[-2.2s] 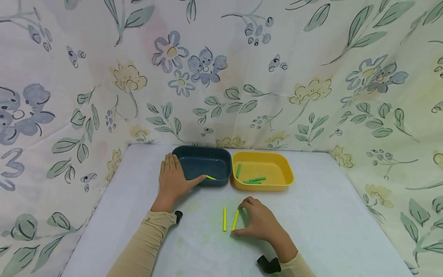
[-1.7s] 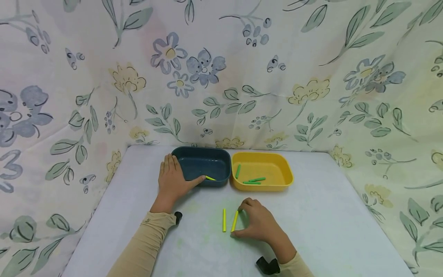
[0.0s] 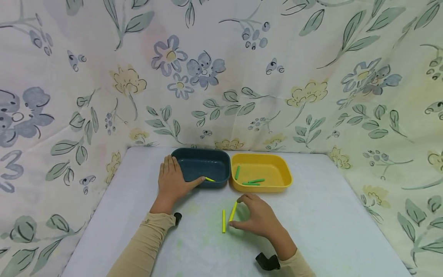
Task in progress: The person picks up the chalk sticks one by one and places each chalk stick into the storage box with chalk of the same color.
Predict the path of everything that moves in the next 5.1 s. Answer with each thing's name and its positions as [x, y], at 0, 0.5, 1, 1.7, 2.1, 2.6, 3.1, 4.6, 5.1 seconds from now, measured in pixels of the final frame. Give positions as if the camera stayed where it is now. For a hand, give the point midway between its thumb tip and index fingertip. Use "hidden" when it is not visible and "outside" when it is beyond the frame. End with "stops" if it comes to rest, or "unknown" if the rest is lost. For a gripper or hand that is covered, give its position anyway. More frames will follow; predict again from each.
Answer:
yellow chalk stick: [233, 212] [230, 202] [228, 192] [229, 180] [227, 173] [186, 165] stops
right hand: [233, 215] [230, 206] [228, 196] [226, 183] [223, 178] [224, 177] [224, 185] [223, 220] [223, 225]

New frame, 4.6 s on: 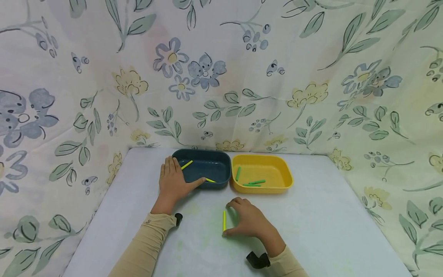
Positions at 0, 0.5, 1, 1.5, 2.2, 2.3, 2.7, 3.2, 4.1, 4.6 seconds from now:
yellow chalk stick: [224, 221] [224, 221] [224, 222] [224, 222] [224, 222] [224, 222] [224, 220] [224, 219] [223, 207] [222, 203]
right hand: [224, 221] [224, 225] [223, 225] [222, 225] [222, 225] [222, 225] [222, 224] [222, 222] [222, 209] [221, 205]

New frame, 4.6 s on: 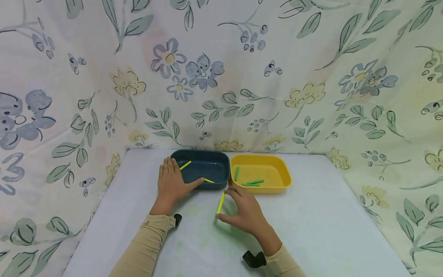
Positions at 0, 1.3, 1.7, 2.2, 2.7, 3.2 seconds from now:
yellow chalk stick: [221, 203] [230, 180] [227, 179] [225, 175] [223, 170] [207, 176]
right hand: [220, 205] [229, 183] [227, 179] [224, 175] stops

